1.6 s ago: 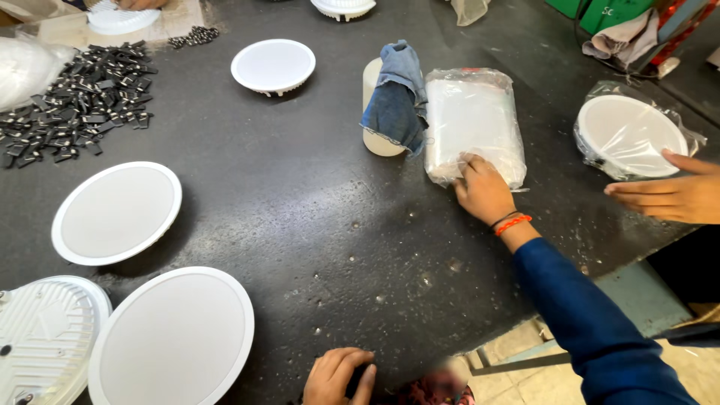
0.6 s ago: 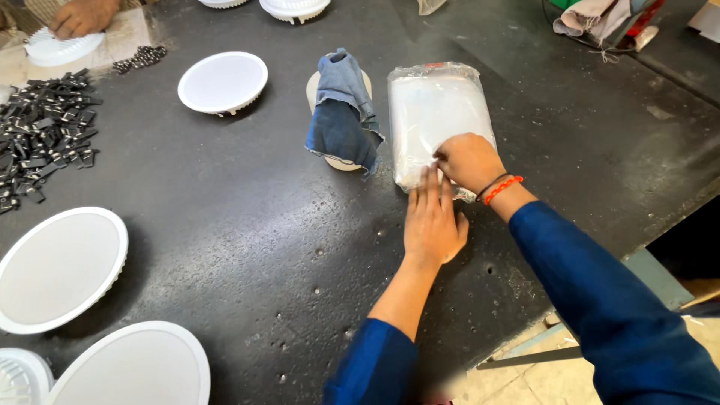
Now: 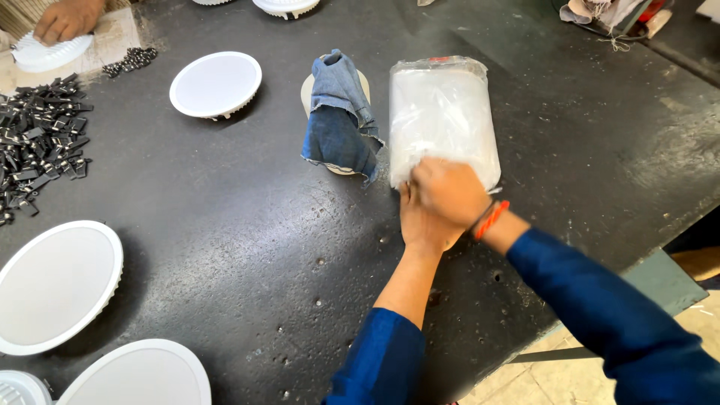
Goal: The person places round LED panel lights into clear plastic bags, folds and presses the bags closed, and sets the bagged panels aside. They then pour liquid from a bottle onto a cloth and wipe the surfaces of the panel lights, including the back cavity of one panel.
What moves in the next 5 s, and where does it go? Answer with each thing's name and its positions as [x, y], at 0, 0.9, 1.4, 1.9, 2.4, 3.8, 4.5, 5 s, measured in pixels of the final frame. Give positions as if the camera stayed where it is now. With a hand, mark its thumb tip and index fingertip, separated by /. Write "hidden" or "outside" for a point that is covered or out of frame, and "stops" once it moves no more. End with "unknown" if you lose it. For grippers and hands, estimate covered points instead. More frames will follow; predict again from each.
round white LED panel light: [135, 378] [135, 378] [135, 378] [135, 378] [135, 378] [433, 286] [461, 398] [371, 379]
clear plastic bag: hidden [295, 368] [276, 377] [277, 362] [305, 355] [300, 373] [252, 370] [307, 340]
left hand: [458, 207]/[438, 187] outside [359, 368]/[343, 324] [341, 391]/[344, 395] [361, 384]/[348, 334] [359, 360]/[357, 353] [363, 328]/[364, 321] outside/[358, 387]
right hand: [422, 186]/[421, 181] [349, 278]/[358, 274] [386, 379]/[379, 352] [350, 398]/[358, 392] [384, 363]/[405, 353] [502, 390]/[508, 352] outside [435, 386]/[447, 353]

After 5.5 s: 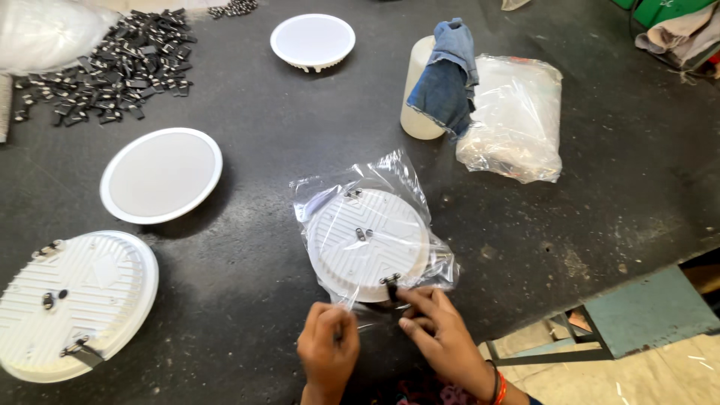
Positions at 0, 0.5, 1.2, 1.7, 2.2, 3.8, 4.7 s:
round white LED panel light: [368, 244] [348, 228] [358, 271] [352, 262] [357, 258] [658, 115] [658, 115]
clear plastic bag: [371, 231] [348, 244] [359, 277] [364, 281] [354, 260] [661, 113] [661, 113]
left hand: [350, 310]/[345, 316] [314, 346]/[318, 321] [398, 305]/[405, 268] [388, 312]/[384, 272] [364, 275]/[385, 254] [299, 284]/[294, 280] [350, 300]/[322, 270]
right hand: [400, 323]/[405, 282] [395, 325]/[393, 281] [400, 305]/[396, 304] [426, 284]/[405, 271] [378, 239]/[387, 215] [524, 192]/[520, 183] [421, 238]/[417, 235]

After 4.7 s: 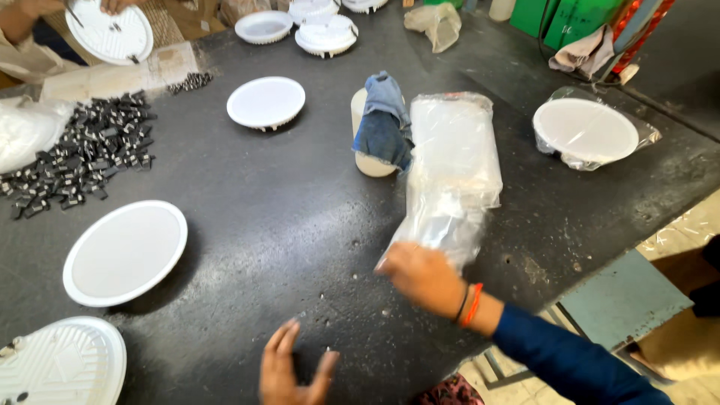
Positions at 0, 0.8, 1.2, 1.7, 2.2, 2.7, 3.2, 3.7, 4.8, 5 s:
clear plastic bag: [439, 219] [335, 349] [333, 326] [335, 330] [336, 329] [398, 278] [268, 259] [314, 350] [316, 342] [290, 337]
clear plastic bag: hidden [296, 361] [291, 360] [289, 356] [283, 370] [279, 359] [295, 368] [291, 364] [297, 347] [297, 347]
left hand: [331, 355]/[298, 328] [397, 353]/[373, 296] [370, 315]/[343, 272] [346, 283]/[340, 270] [335, 289]/[329, 285] [355, 318]/[353, 313] [315, 394]/[340, 379] [361, 311]/[342, 273] [296, 295]/[300, 305] [290, 297]/[282, 288]
right hand: [391, 278]/[387, 276] [350, 254]/[356, 236] [361, 280]/[368, 251] [365, 280]/[368, 261] [392, 291]/[404, 257] [502, 224]/[491, 224] [354, 316]/[347, 323] [359, 283]/[359, 260] [372, 282]/[376, 293] [364, 297]/[371, 297]

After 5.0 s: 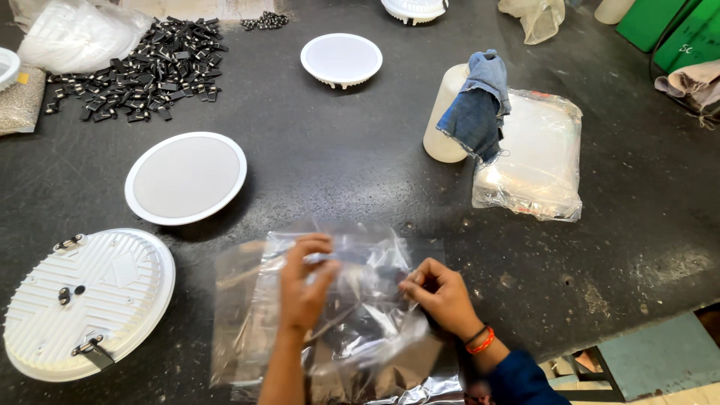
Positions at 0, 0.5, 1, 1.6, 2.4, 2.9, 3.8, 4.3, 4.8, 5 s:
round white LED panel light: [186, 178] [186, 178] [186, 178] [196, 160] [479, 281] [410, 343] [412, 265] [413, 256] [412, 265] [419, 287]
clear plastic bag: [332, 304] [368, 316] [307, 305] [310, 287] [326, 315] [312, 280] [419, 287] [415, 286] [414, 286] [421, 299]
left hand: [344, 265]/[335, 253] [361, 270]/[365, 253] [379, 274]/[377, 262] [365, 270]/[368, 252] [385, 262]/[379, 257] [420, 263]/[423, 261] [385, 334]/[374, 307] [348, 350]/[354, 328] [386, 321]/[397, 284] [450, 324]/[464, 301]
right hand: [409, 283]/[416, 284] [407, 271]/[415, 258] [248, 209]/[226, 179] [233, 164]/[240, 160] [540, 289]/[535, 283] [454, 327]/[450, 317] [398, 321]/[411, 272] [431, 383]/[440, 333] [459, 335]/[457, 319] [447, 339]/[450, 337]

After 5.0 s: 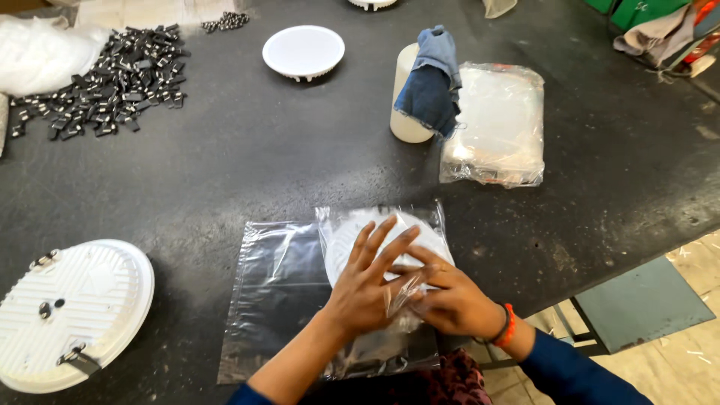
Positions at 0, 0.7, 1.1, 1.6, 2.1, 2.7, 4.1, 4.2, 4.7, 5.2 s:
round white LED panel light: [388, 256] [392, 244] [410, 247] [424, 220] [506, 221] [612, 116] stops
clear plastic bag: [385, 264] [414, 258] [410, 248] [424, 220] [501, 219] [610, 113] stops
clear plastic bag: [315, 304] [315, 304] [315, 304] [315, 304] [319, 286] [283, 266] [296, 231] [276, 252] [280, 296] [309, 303]
left hand: [417, 286]/[428, 263] [431, 294]/[425, 244] [418, 247]/[422, 222] [423, 219]/[414, 208] [418, 289]/[402, 243] [358, 268]/[345, 237] [363, 238]/[353, 220] [351, 244]/[340, 229] [301, 239]/[307, 244] [354, 243]/[345, 250]
right hand: [419, 303]/[420, 299] [474, 250]/[460, 248] [433, 260]/[439, 248] [437, 216]/[432, 201] [566, 203]/[575, 187] [436, 227]/[429, 214] [348, 251]/[342, 248] [348, 252]/[355, 255] [374, 226]/[379, 228] [368, 246]/[369, 238]

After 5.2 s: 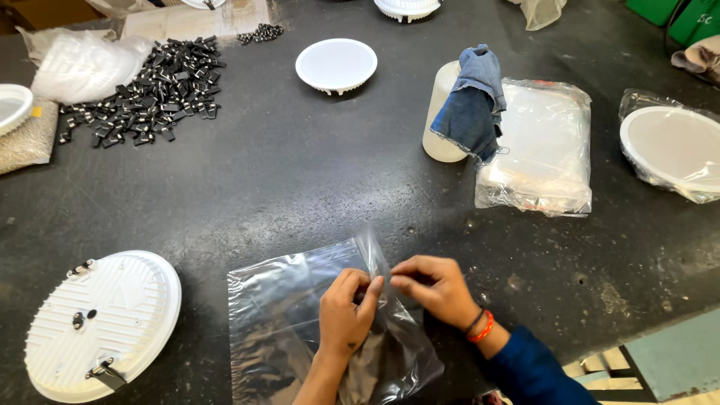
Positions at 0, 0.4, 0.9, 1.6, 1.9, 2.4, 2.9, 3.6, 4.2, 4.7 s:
clear plastic bag: [326, 326] [312, 323] [322, 322] [319, 329] [323, 325] [320, 325] [321, 322] [317, 323] [310, 283] [308, 304]
left hand: [379, 281]/[369, 286] [406, 295]/[385, 269] [385, 275]/[377, 276] [382, 283]/[384, 287] [363, 273]/[368, 273] [363, 274]/[372, 273] [371, 269]/[375, 274] [366, 279]/[374, 281] [315, 283]/[314, 278] [373, 273]/[376, 268]
right hand: [394, 282]/[394, 273] [403, 279]/[397, 253] [398, 297]/[392, 273] [391, 297]/[402, 298] [393, 285]/[400, 281] [395, 273]/[391, 263] [394, 293]/[386, 290] [397, 286]/[394, 288] [395, 279]/[395, 277] [390, 295]/[389, 265]

